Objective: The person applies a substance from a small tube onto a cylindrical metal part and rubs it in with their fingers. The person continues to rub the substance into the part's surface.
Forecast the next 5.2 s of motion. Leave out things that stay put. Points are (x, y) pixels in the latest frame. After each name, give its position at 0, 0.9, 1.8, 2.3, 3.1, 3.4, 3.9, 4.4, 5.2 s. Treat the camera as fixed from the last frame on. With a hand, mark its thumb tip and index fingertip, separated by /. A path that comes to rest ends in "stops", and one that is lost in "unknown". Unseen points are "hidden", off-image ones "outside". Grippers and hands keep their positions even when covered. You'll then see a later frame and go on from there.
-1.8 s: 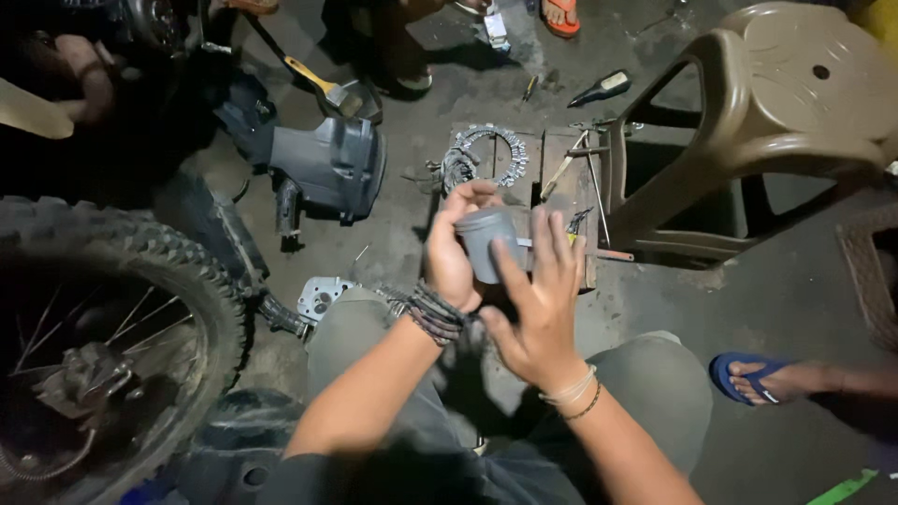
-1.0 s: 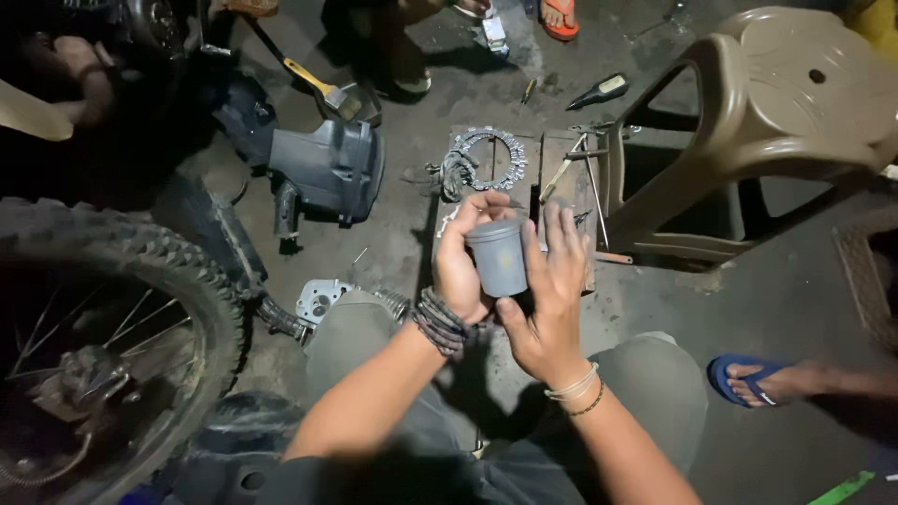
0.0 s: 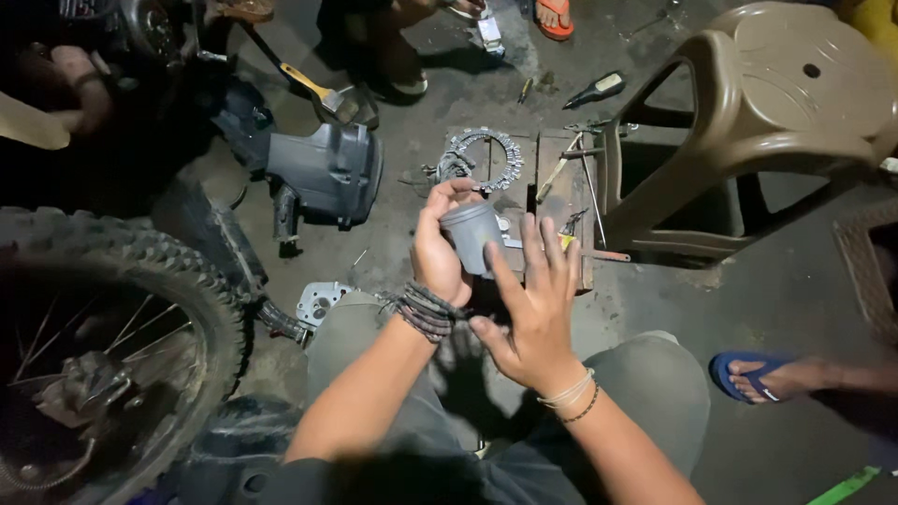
grey metal piston: (474, 237) (496, 247) (482, 235) (473, 235) (465, 237) (466, 242) (473, 247) (481, 247) (472, 234)
left hand: (445, 200)/(469, 185) (475, 206)/(492, 198) (449, 197)/(472, 185) (438, 197)/(463, 189) (438, 194)/(468, 181) (440, 197)/(473, 184) (448, 199)/(482, 188) (457, 201)/(487, 192) (447, 196)/(469, 186)
right hand: (463, 321)/(486, 243) (486, 294)/(504, 224) (469, 318)/(469, 250) (480, 309)/(484, 240) (483, 316)/(492, 236) (482, 319)/(499, 233) (483, 321)/(502, 232) (491, 304)/(508, 224) (476, 313)/(498, 232)

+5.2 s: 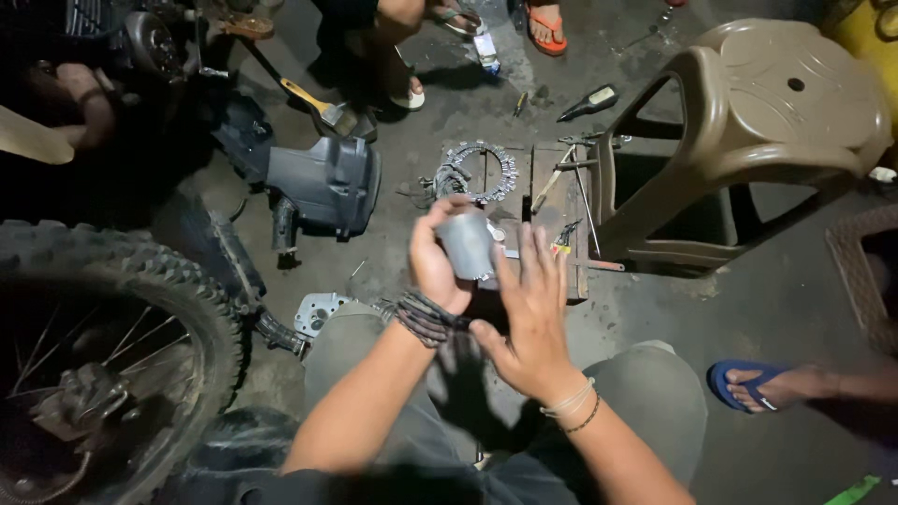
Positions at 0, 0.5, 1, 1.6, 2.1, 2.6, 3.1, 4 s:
grey metal piston: (467, 245) (458, 243) (461, 236) (486, 249) (495, 252) (485, 250) (470, 247) (476, 252)
left hand: (442, 208)/(464, 198) (429, 211)/(450, 197) (429, 205)/(444, 194) (452, 220)/(459, 205) (464, 222)/(473, 205) (453, 218)/(467, 204) (444, 208)/(460, 191) (450, 211)/(472, 202)
right hand: (470, 324)/(492, 244) (453, 335)/(477, 252) (457, 328)/(472, 251) (456, 329)/(476, 243) (460, 326)/(472, 245) (461, 326)/(472, 248) (474, 329)/(485, 246) (482, 320)/(496, 239)

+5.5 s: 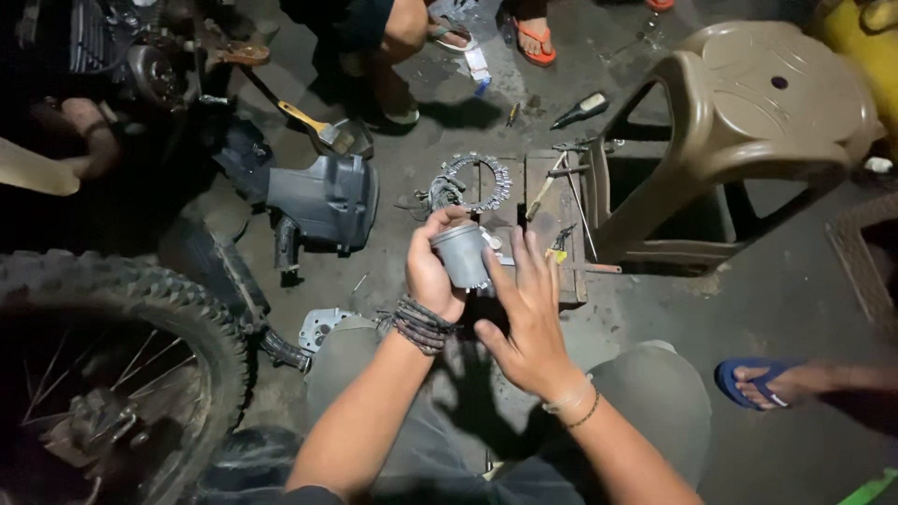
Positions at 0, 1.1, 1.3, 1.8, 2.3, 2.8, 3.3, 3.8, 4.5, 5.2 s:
grey metal piston: (463, 255) (479, 273) (463, 255) (457, 250) (462, 248) (458, 246) (458, 253) (466, 261) stops
left hand: (436, 222)/(462, 213) (465, 239)/(485, 228) (438, 226)/(459, 214) (428, 221)/(447, 208) (427, 221)/(439, 208) (423, 220)/(434, 206) (426, 221)/(443, 208) (440, 227)/(458, 212) (449, 230)/(472, 218) (444, 224)/(473, 212)
right hand: (470, 325)/(483, 251) (463, 318)/(486, 239) (456, 334)/(473, 255) (454, 341)/(464, 263) (452, 342)/(464, 265) (452, 350)/(458, 266) (462, 343)/(468, 260) (466, 330)/(477, 252) (472, 325)/(488, 247) (477, 324)/(490, 244)

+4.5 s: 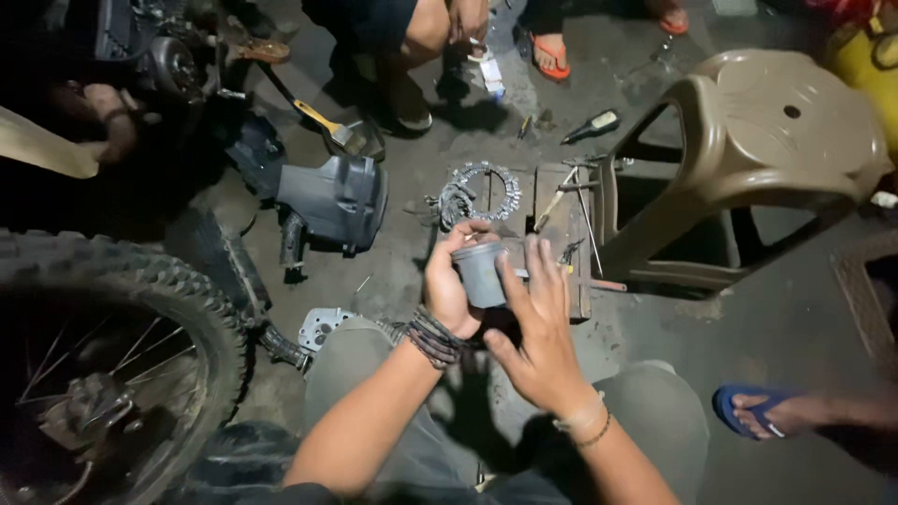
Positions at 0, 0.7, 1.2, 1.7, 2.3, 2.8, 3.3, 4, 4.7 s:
grey metal piston: (483, 274) (477, 273) (464, 263) (485, 279) (477, 271) (459, 259) (450, 258) (456, 261) (484, 281)
left hand: (460, 237)/(483, 227) (455, 231)/(485, 221) (440, 225)/(470, 215) (458, 236)/(486, 225) (455, 235)/(478, 223) (432, 224)/(458, 213) (425, 225)/(448, 214) (427, 228)/(450, 214) (463, 243)/(485, 232)
right hand: (480, 333)/(499, 256) (484, 332)/(501, 254) (477, 338)/(481, 271) (485, 327)/(509, 252) (476, 339)/(496, 262) (471, 342)/(485, 265) (470, 355)/(478, 283) (466, 348)/(475, 278) (477, 321)/(496, 255)

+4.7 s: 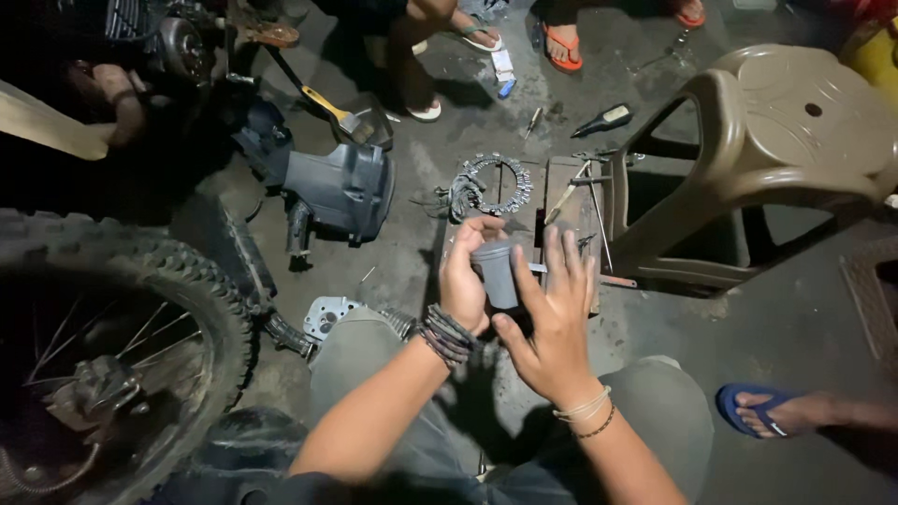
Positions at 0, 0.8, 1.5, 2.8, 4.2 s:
grey metal piston: (498, 274) (489, 259) (495, 262) (496, 264) (470, 254)
left hand: (478, 234)/(500, 224) (467, 225)/(486, 212) (474, 228)/(490, 217) (482, 238)/(494, 228) (445, 220)/(462, 208)
right hand: (492, 314)/(513, 248) (483, 321)/(496, 259) (485, 317)/(501, 251) (491, 310)/(500, 249) (492, 324)/(494, 259)

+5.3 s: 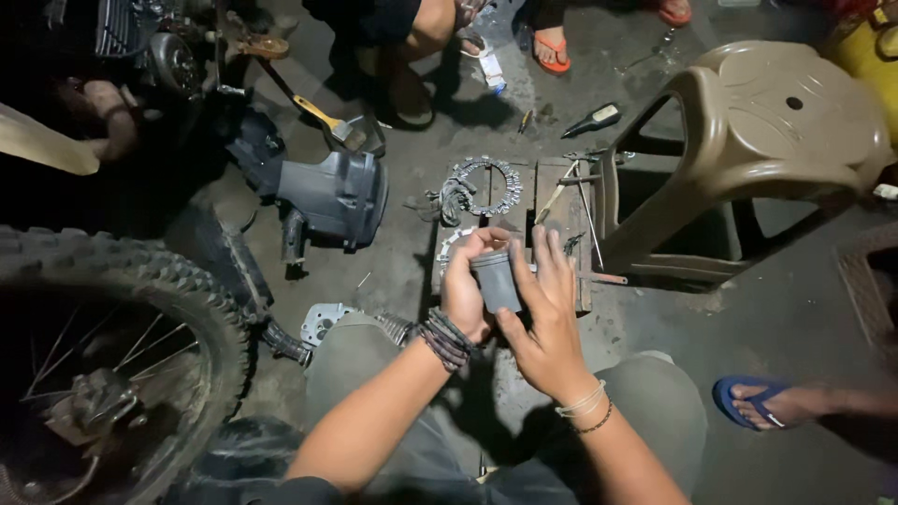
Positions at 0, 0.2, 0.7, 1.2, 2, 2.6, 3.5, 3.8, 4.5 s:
grey metal piston: (495, 281) (467, 258) (462, 258) (472, 267) (476, 266) (466, 256) (483, 267) (484, 273) (480, 258)
left hand: (483, 243)/(506, 234) (443, 219)/(468, 211) (440, 223)/(468, 211) (450, 227)/(479, 217) (449, 228)/(477, 218) (445, 222)/(468, 213) (476, 234)/(492, 221) (466, 239)/(482, 229) (452, 227)/(468, 215)
right hand: (496, 306)/(511, 243) (481, 325)/(491, 259) (473, 331)/(486, 262) (487, 330)/(496, 259) (484, 318)/(498, 251) (471, 330)/(484, 263) (478, 317)/(492, 252) (474, 313)/(486, 248) (463, 328)/(466, 268)

